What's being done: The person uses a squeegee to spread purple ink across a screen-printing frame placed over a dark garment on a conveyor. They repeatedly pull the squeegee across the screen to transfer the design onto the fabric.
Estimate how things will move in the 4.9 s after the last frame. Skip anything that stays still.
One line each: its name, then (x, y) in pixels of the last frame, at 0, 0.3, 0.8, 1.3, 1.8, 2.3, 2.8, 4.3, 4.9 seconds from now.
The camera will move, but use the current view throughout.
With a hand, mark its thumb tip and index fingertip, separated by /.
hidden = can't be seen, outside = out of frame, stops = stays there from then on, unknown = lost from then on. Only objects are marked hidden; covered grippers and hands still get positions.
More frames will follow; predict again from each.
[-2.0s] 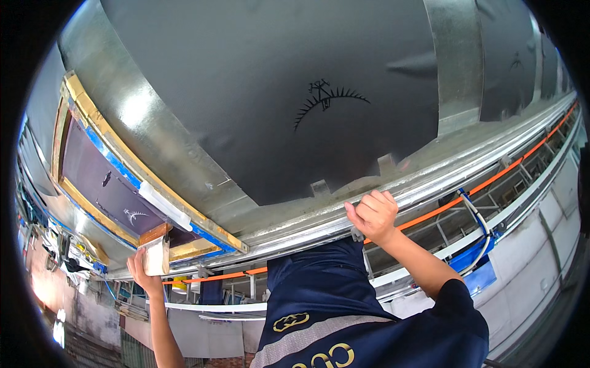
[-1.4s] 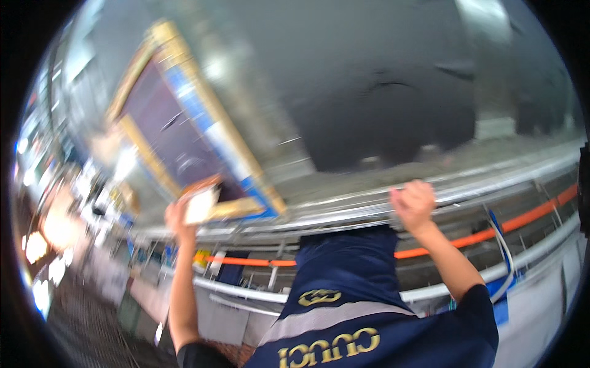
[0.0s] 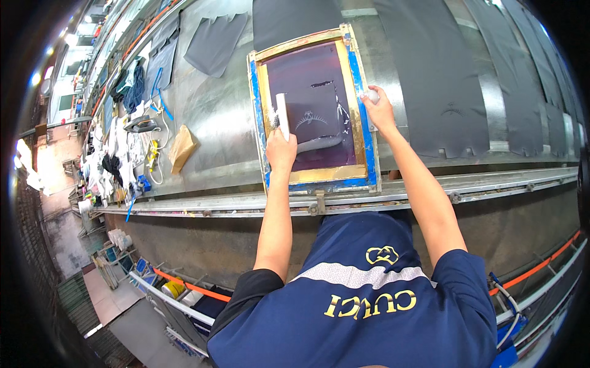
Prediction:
wooden screen-printing frame with purple mesh and blue tape: (312, 109) (311, 108) (309, 111) (299, 105) (180, 210) (178, 282) (159, 282) (118, 255) (108, 248)
wooden squeegee with orange blade: (282, 118) (331, 131) (290, 153) (256, 147) (191, 254) (206, 312) (184, 305) (133, 273) (118, 265)
left hand: (290, 133)/(281, 131) (318, 154)/(317, 135) (284, 172)/(277, 161) (248, 153)/(257, 150) (186, 267)/(192, 256) (205, 322)/(210, 315) (182, 313)/(190, 309) (129, 278)/(136, 276) (116, 268)/(120, 266)
right hand: (361, 97)/(370, 88) (362, 95)/(372, 85) (369, 87)/(370, 81) (375, 86)/(371, 79) (204, 173)/(199, 157) (174, 250)/(178, 253) (150, 256)/(151, 257) (114, 241)/(114, 242) (105, 238)/(105, 238)

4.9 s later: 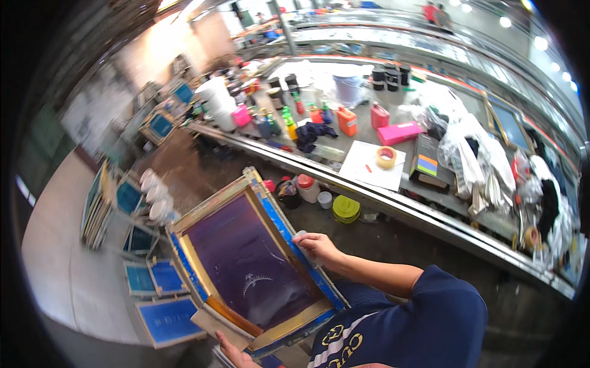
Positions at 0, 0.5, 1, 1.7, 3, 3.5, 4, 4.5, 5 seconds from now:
wooden screen-printing frame with purple mesh and blue tape: (250, 265) (189, 210) (159, 187) (150, 162) (138, 148) (141, 136) (147, 125) (156, 114) (171, 94)
wooden squeegee with orange blade: (226, 324) (170, 259) (147, 222) (139, 186) (130, 167) (132, 153) (137, 138) (145, 126) (161, 100)
left hand: (215, 333)/(220, 326) (164, 250)/(167, 258) (143, 210)/(145, 219) (137, 177)/(138, 186) (127, 164)/(127, 171) (130, 151)/(131, 157) (134, 136)/(135, 140) (143, 124)/(143, 128) (158, 100)/(160, 100)
right hand: (298, 242)/(293, 242) (216, 190)/(211, 189) (176, 170)/(175, 172) (160, 150)/(159, 151) (145, 138)/(144, 139) (147, 128)/(146, 128) (153, 118)/(152, 118) (161, 107)/(160, 107) (176, 91)/(175, 91)

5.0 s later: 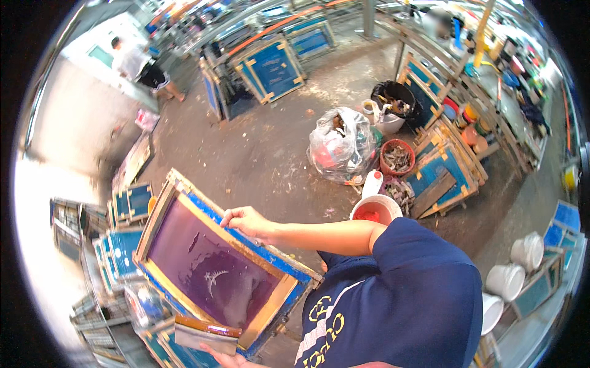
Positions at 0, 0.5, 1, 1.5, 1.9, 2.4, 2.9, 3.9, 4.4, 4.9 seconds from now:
wooden screen-printing frame with purple mesh and blue tape: (216, 267) (205, 123) (236, 53) (328, 46) (367, 61) (378, 75) (384, 70) (383, 64) stops
wooden squeegee with orange blade: (206, 335) (160, 178) (194, 82) (306, 41) (351, 46) (361, 58) (363, 63) (370, 55) (385, 52) (390, 64)
clear plastic bottle with yellow label and black cap: hidden hidden hidden (398, 6) (398, 6) (398, 6) (398, 6) (367, 29) (304, 81) (308, 86)
left hand: (214, 350)/(198, 338) (149, 179)/(155, 186) (185, 79)/(193, 87) (300, 34)/(307, 44) (347, 38)/(350, 50) (359, 51)/(360, 61) (361, 57)/(361, 65) (360, 54)/(363, 54) (377, 53)/(377, 53) (382, 63)/(385, 63)
right hand: (229, 226)/(222, 228) (234, 100)/(231, 98) (274, 50)/(273, 46) (363, 78)/(364, 76) (392, 100)/(393, 100) (391, 114)/(392, 115) (395, 97)/(399, 97) (365, 54)/(374, 56) (298, 95)/(300, 104) (302, 99)/(302, 109)

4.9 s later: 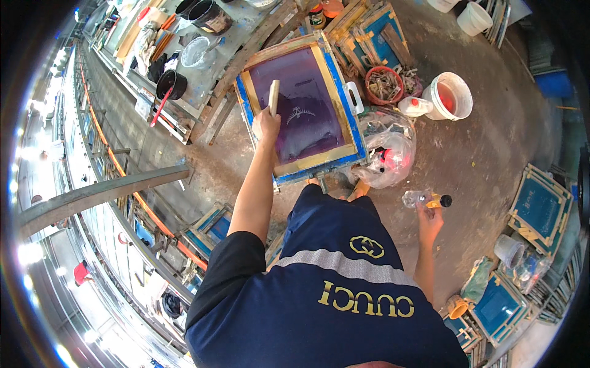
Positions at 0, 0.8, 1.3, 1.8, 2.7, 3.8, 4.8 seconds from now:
wooden squeegee with orange blade: (274, 101) (307, 128) (323, 122) (311, 156) (284, 91) (309, 125) (266, 137)
clear plastic bottle with yellow label and black cap: (425, 200) (419, 203) (426, 191) (413, 193) (419, 214) (417, 160) (356, 147)
left hand: (277, 115)/(272, 111) (289, 132)/(296, 124) (312, 133)/(316, 123) (295, 166)/(302, 153) (271, 104)/(275, 92) (315, 141)/(309, 138) (275, 154)/(271, 152)
right hand: (418, 205)/(428, 198) (411, 208)/(421, 205) (418, 196)/(429, 187) (403, 197)/(412, 189) (413, 218)/(423, 213) (403, 164)/(414, 142) (358, 156)/(353, 135)

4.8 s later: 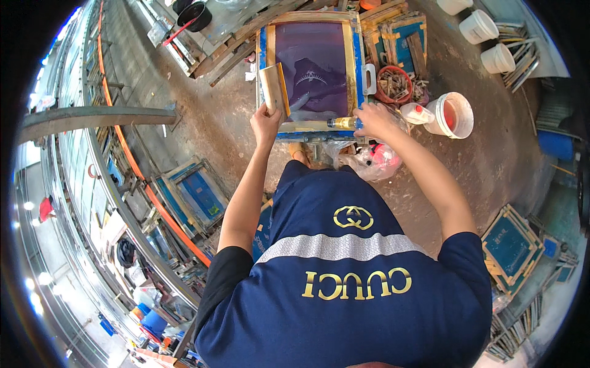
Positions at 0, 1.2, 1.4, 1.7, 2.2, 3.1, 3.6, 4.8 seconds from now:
wooden squeegee with orange blade: (274, 91) (262, 92) (263, 94) (282, 96) (337, 97) (329, 96) (264, 86) (314, 86)
clear plastic bottle with yellow label and black cap: (361, 122) (352, 121) (350, 121) (362, 124) (412, 137) (377, 121) (343, 119) (390, 125)
left hand: (278, 109)/(274, 107) (269, 109)/(265, 108) (269, 111)/(264, 111) (290, 112)/(284, 111) (341, 112)/(335, 109) (330, 109)/(324, 105) (271, 104)/(265, 105) (319, 104)/(313, 102)
right hand: (357, 135)/(358, 114) (345, 132)/(347, 117) (342, 133)/(346, 118) (356, 136)/(364, 114) (399, 142)/(415, 130) (373, 134)/(384, 108) (339, 130)/(334, 111) (382, 135)/(396, 117)

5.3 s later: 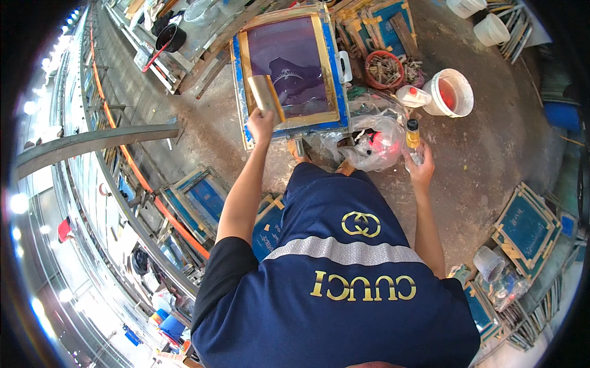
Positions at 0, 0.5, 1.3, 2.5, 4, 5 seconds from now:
wooden squeegee with orange blade: (265, 98) (305, 81) (243, 96) (316, 83) (276, 96) (289, 94)
clear plastic bottle with yellow label and black cap: (414, 145) (409, 142) (338, 113) (399, 118) (420, 151) (223, 36)
left hand: (273, 110)/(268, 111) (311, 96)/(306, 93) (251, 108)/(247, 109) (321, 100)/(315, 97) (279, 110)/(275, 108) (288, 114)/(282, 108)
right hand: (404, 150)/(419, 139) (398, 150)/(415, 137) (331, 128)/(330, 106) (388, 127)/(405, 114) (412, 156)/(425, 146) (218, 51)/(222, 25)

